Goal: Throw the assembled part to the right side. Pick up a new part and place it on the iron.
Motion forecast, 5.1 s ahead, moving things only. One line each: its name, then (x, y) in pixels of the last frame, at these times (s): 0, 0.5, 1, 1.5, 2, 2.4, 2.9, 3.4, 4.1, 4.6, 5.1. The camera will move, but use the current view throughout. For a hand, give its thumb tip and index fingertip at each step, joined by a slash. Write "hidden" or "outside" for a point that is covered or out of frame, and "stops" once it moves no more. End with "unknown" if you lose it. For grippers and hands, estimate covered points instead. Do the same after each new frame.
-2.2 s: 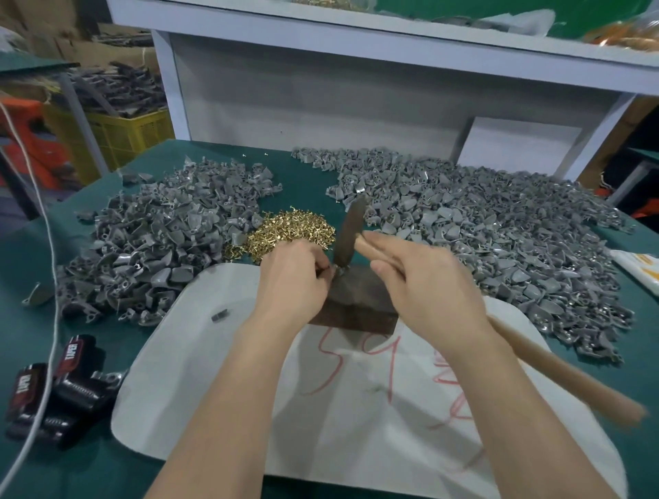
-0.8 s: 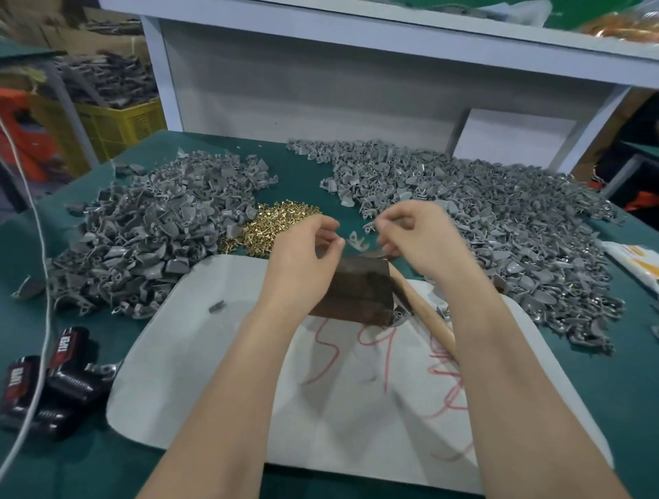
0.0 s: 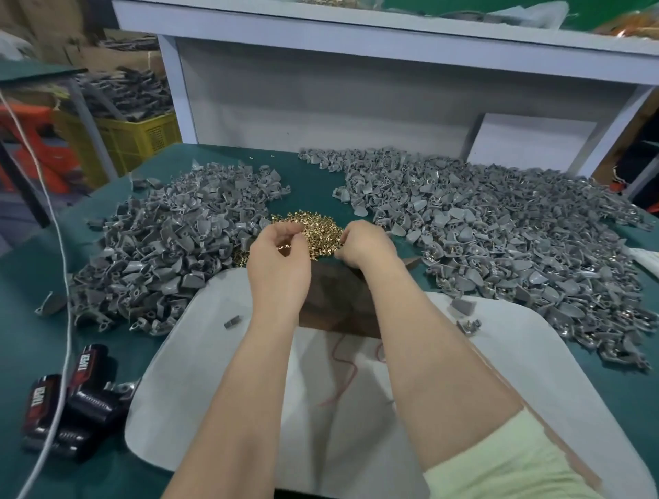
small gray clip part: hidden hidden (431, 255) (288, 228) (291, 224) (338, 242) (355, 276) (350, 273) (351, 274) (352, 273) hidden
left hand: (296, 233)/(305, 222) (319, 227)/(328, 222) (326, 228)/(334, 221) (275, 225)/(276, 220) (292, 223)/(289, 220) (332, 242)/(335, 235) (352, 268)/(354, 272) (345, 269)/(347, 269) (350, 266)/(347, 268) (343, 268)/(345, 269) (334, 269)/(339, 274)
right hand: (344, 249)/(348, 239) (449, 249)/(440, 238) (415, 263)/(408, 246) (340, 236)/(335, 228) (324, 248)/(330, 238) (349, 225)/(347, 218) (360, 269)/(355, 270) (360, 261)/(356, 257) (357, 265)/(356, 265) (359, 263)/(358, 257) (360, 264)/(356, 252)

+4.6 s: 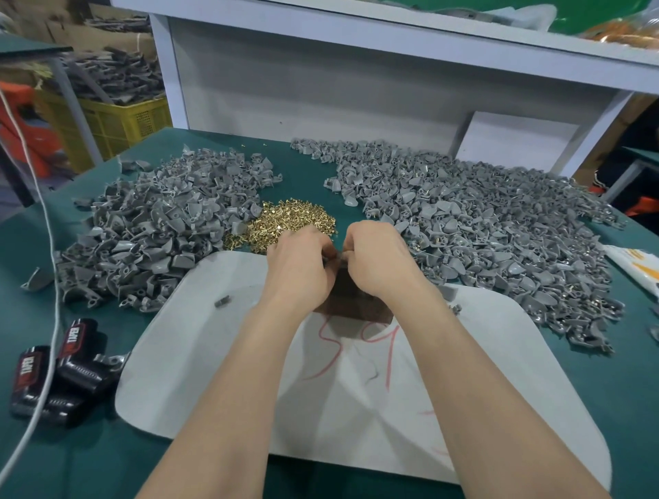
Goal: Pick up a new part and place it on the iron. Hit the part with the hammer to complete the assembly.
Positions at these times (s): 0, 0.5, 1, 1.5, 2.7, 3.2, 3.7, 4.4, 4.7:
left hand: (332, 253)/(334, 255) (323, 254)/(328, 258) (319, 254)/(328, 260) (320, 255)/(327, 260) (330, 253)/(334, 257) (337, 253)/(336, 260) (334, 255)/(334, 257) (330, 256)/(335, 259) (337, 254)/(336, 260)
right hand: (347, 249)/(347, 243) (349, 249)/(345, 238) (350, 252)/(344, 240) (346, 249)/(340, 239) (348, 251)/(346, 255) (401, 246)/(395, 243) (341, 250)/(341, 252) (343, 248)/(343, 255) (387, 239)/(380, 230)

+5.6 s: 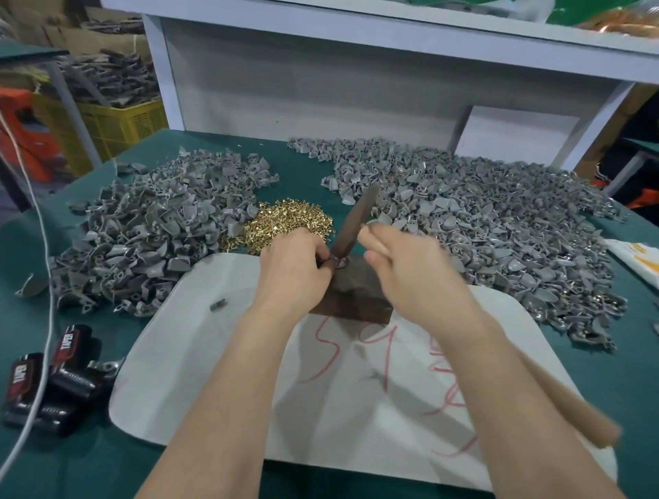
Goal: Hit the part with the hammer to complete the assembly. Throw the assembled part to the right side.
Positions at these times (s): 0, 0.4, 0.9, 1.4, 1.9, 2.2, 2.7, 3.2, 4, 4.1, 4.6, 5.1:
hammer with wooden handle: (432, 288) (435, 282) (428, 290) (428, 301) (426, 317) stops
small gray clip part: (338, 263) (340, 260) (338, 263) (341, 257) (343, 256) (345, 253) (340, 245) hidden hidden hidden hidden hidden
small gray clip part: hidden hidden hidden hidden hidden hidden hidden hidden (276, 199) (281, 203) (254, 208) (263, 201)
left hand: (331, 256)/(330, 261) (331, 256)/(330, 263) (330, 256)/(331, 262) (331, 253)/(334, 260) (334, 252)/(337, 257) (335, 248)/(339, 250) (336, 240)/(340, 241) (217, 210)/(206, 194) (279, 204)/(278, 195) (281, 207)/(279, 199) (258, 213)/(253, 211) (263, 205)/(266, 191)
right hand: (371, 240)/(367, 225) (372, 235)/(365, 208) (364, 254)/(358, 240) (386, 243)/(388, 262) (430, 281)/(424, 282) (426, 258)/(417, 244) (344, 247)/(330, 241) (269, 212)/(260, 198) (298, 209)/(277, 205) (309, 208)/(293, 203) (281, 245)/(283, 238) (276, 235)/(274, 235)

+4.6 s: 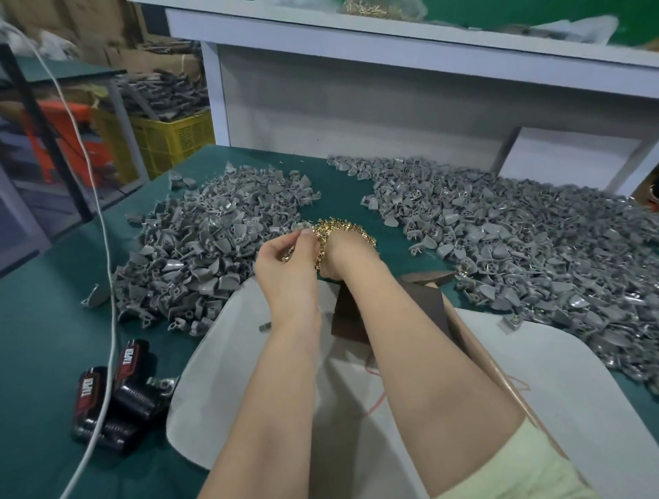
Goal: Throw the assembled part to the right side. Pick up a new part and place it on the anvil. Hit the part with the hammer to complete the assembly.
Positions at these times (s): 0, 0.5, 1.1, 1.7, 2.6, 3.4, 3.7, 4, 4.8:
hammer with wooden handle: (478, 348) (478, 348) (478, 348) (478, 348) (478, 348) (478, 348) (478, 348) (478, 348) (489, 280)
small gray clip part: (306, 230) (318, 225) (321, 228) (396, 291) (392, 290) (393, 290) (393, 290) (397, 290) (385, 284)
left hand: (310, 235)/(304, 233) (317, 228)/(322, 216) (310, 226)/(315, 223) (387, 281)/(391, 280) (386, 281)/(389, 282) (388, 280)/(391, 285) (388, 279)/(389, 285) (389, 280)/(389, 288) (379, 279)/(375, 284)
right hand: (325, 265)/(326, 258) (320, 255)/(318, 255) (334, 231)/(336, 232) (409, 273)/(406, 271) (398, 279)/(399, 287) (396, 279)/(394, 288) (398, 279)/(397, 289) (460, 279)/(454, 279) (453, 262)/(448, 237)

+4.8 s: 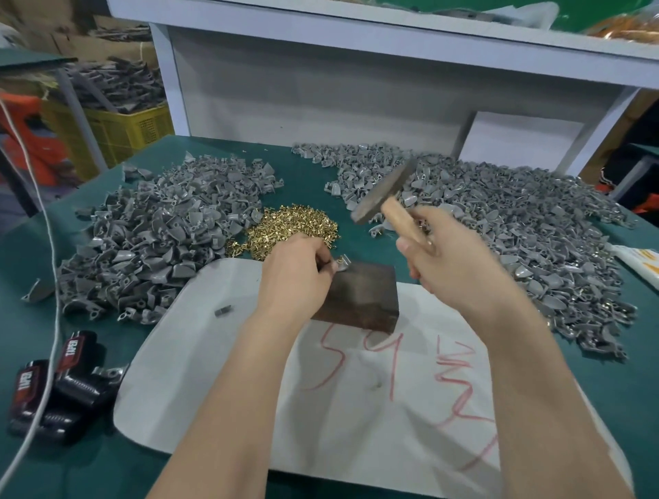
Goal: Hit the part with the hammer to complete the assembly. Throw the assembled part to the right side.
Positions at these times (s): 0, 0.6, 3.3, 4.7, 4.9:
hammer with wooden handle: (432, 252) (427, 290) hidden hidden hidden
small gray clip part: hidden hidden (273, 194) (328, 212) (344, 225)
left hand: (335, 258)/(331, 264) (331, 258)/(327, 266) (267, 197)/(267, 182) (320, 214)/(321, 211) (337, 222)/(337, 221)
right hand: (400, 237)/(397, 214) (377, 262)/(355, 220) (279, 197)/(278, 199) (346, 192)/(336, 188) (358, 224)/(351, 222)

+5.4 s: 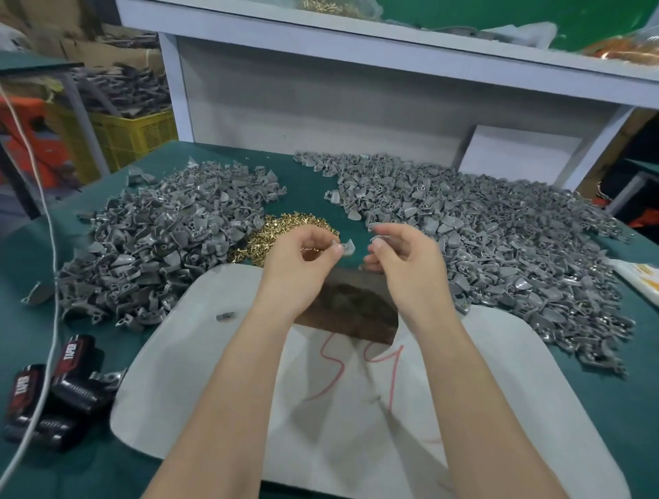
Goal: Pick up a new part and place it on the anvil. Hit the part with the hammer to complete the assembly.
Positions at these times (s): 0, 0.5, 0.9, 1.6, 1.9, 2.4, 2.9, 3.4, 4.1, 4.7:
hammer with wooden handle: hidden (471, 372) (471, 372) (471, 372) (471, 372) (471, 372) (471, 372) (457, 360) (439, 344) (455, 296)
small gray clip part: (347, 248) (345, 276) (340, 275) (341, 275) (346, 275) (341, 276) (342, 276) (341, 275) (349, 274) (347, 274)
left hand: (338, 245)/(339, 245) (334, 269)/(341, 269) (335, 268)/(338, 270) (332, 267)/(338, 270) (334, 267)/(337, 270) (332, 268)/(338, 269) (335, 267)/(338, 270) (330, 268)/(335, 272) (336, 267)/(339, 272) (340, 269)/(339, 272)
right hand: (378, 243)/(368, 234) (350, 261)/(344, 260) (345, 265)/(342, 271) (349, 260)/(346, 262) (358, 260)/(346, 260) (348, 267)/(345, 271) (349, 269)/(348, 273) (348, 260)/(349, 264) (399, 292)/(409, 303) (423, 271)/(428, 273)

